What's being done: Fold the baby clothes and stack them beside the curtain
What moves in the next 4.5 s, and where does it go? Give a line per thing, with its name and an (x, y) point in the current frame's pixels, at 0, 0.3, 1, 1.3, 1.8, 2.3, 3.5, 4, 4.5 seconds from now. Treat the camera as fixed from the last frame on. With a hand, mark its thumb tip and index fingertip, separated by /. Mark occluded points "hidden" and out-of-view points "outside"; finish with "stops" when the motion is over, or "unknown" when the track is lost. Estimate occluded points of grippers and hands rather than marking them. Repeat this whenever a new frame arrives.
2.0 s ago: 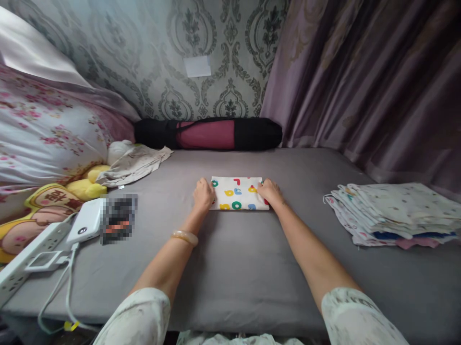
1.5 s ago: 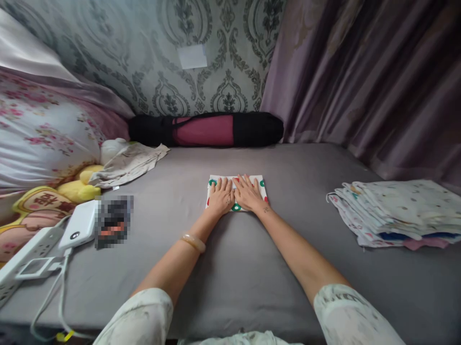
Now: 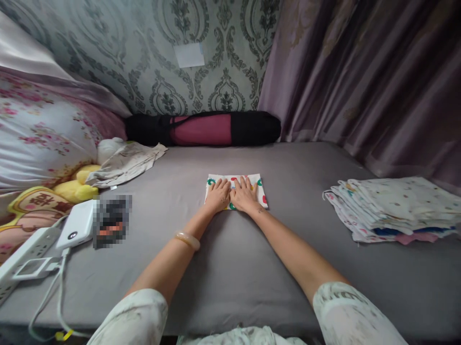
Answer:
left hand: (230, 190)/(231, 183) (232, 186)/(230, 178) (228, 186)/(220, 177) (223, 188)/(216, 179) (225, 187)/(218, 179) (229, 184)/(229, 177) (228, 181)/(225, 179) (220, 180)/(220, 178) (219, 167)/(221, 161)
right hand: (234, 189)/(235, 180) (235, 188)/(233, 179) (241, 185)/(245, 177) (247, 186)/(253, 177) (246, 186)/(251, 177) (238, 184)/(236, 176) (240, 181)/(242, 179) (247, 178)/(245, 177) (252, 169)/(251, 169)

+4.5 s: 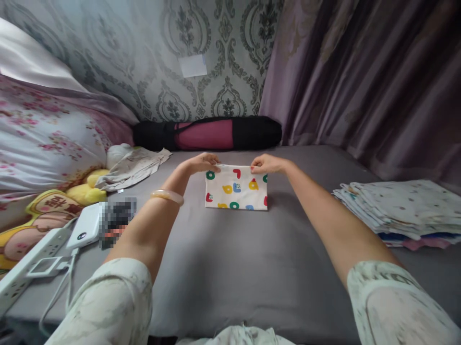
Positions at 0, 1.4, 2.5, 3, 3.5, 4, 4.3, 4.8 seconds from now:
white baby garment with colorful letters: (236, 188) (237, 199) stops
left hand: (220, 171)/(221, 165) (238, 191)/(234, 182) (237, 192)/(235, 183) (237, 192)/(237, 182) (237, 192)/(232, 183) (233, 196)/(225, 185) (231, 197)/(224, 187) (225, 200)/(221, 191)
right hand: (252, 173)/(251, 173) (239, 194)/(236, 184) (240, 194)/(237, 184) (240, 194)/(237, 185) (240, 194)/(248, 181) (241, 193)/(247, 182) (242, 195)/(248, 184) (229, 198)/(230, 187)

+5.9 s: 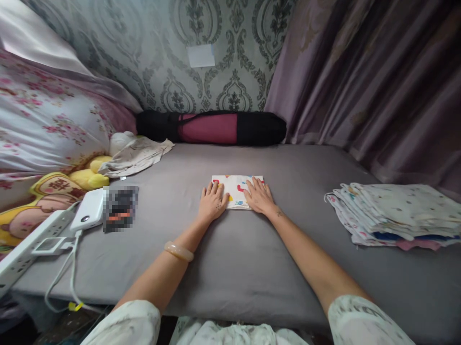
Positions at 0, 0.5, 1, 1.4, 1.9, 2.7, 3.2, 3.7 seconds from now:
white baby garment with colorful letters: (238, 193) (239, 192) (239, 191) (238, 193) (247, 187) (418, 196) (425, 191) (406, 199)
left hand: (228, 194)/(223, 185) (210, 184)/(207, 186) unknown
right hand: (246, 191)/(248, 181) (265, 182)/(263, 183) (263, 192)/(266, 194) (261, 191)/(264, 194) (275, 191)/(275, 192) outside outside outside

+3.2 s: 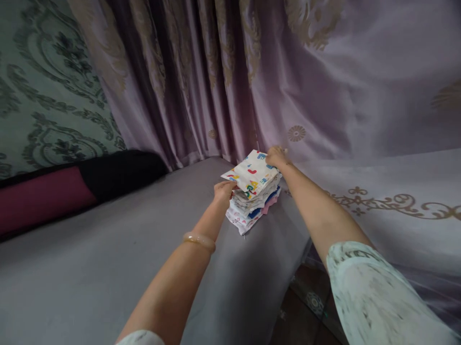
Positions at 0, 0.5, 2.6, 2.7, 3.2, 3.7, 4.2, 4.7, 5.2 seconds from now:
white baby garment with colorful letters: (251, 172) (248, 179) hidden hidden hidden hidden hidden hidden (201, 204)
left hand: (236, 182)/(237, 183) (235, 189)/(237, 191) (70, 325)/(78, 312) (72, 323)/(79, 312) outside unknown
right hand: (268, 157)/(267, 155) (268, 165)/(268, 164) (181, 216)/(175, 203) (152, 238)/(150, 228) (83, 296)/(95, 273) (84, 295)/(95, 272) (86, 293)/(95, 271) (85, 293)/(92, 273) (86, 293)/(88, 277)

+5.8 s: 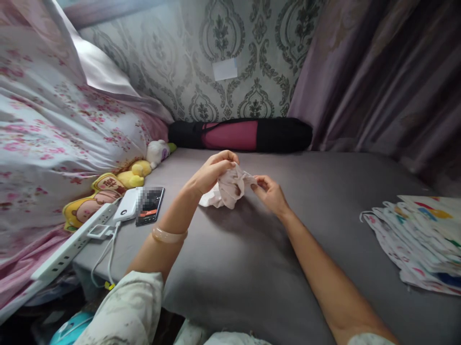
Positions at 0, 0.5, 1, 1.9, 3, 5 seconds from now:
pale pink long-sleeved baby shirt: (228, 188) (274, 199) (268, 208) (282, 199) (243, 210) (248, 164)
left hand: (236, 167)/(237, 165) (255, 181)/(254, 177) (278, 185)/(275, 190) (261, 192)/(255, 195) (230, 174)/(220, 178) (228, 122)/(223, 127)
right hand: (252, 184)/(253, 182) (289, 185)/(285, 184) (277, 194)/(270, 184) (302, 184)/(299, 186) (285, 179)/(277, 177) (290, 120)/(293, 125)

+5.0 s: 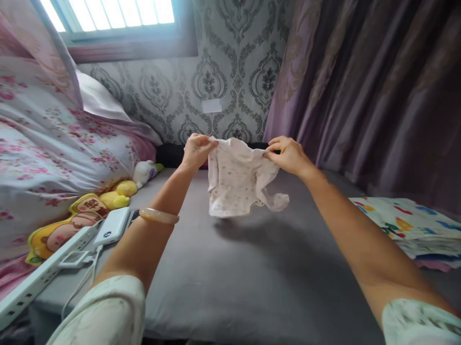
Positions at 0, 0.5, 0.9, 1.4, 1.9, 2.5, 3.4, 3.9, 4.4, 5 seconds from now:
pale pink long-sleeved baby shirt: (236, 178) (243, 175) (244, 182) (249, 191) (239, 240) (239, 231) (238, 220) (238, 221) (238, 214) (235, 213)
right hand: (264, 146)/(267, 149) (264, 148)/(269, 152) (265, 144)/(267, 150) (293, 143)/(293, 149) (260, 194)/(261, 198) (253, 193)/(256, 195) (246, 185)/(246, 186) (245, 186)/(245, 186) (288, 200)/(291, 204) (298, 199)/(293, 199)

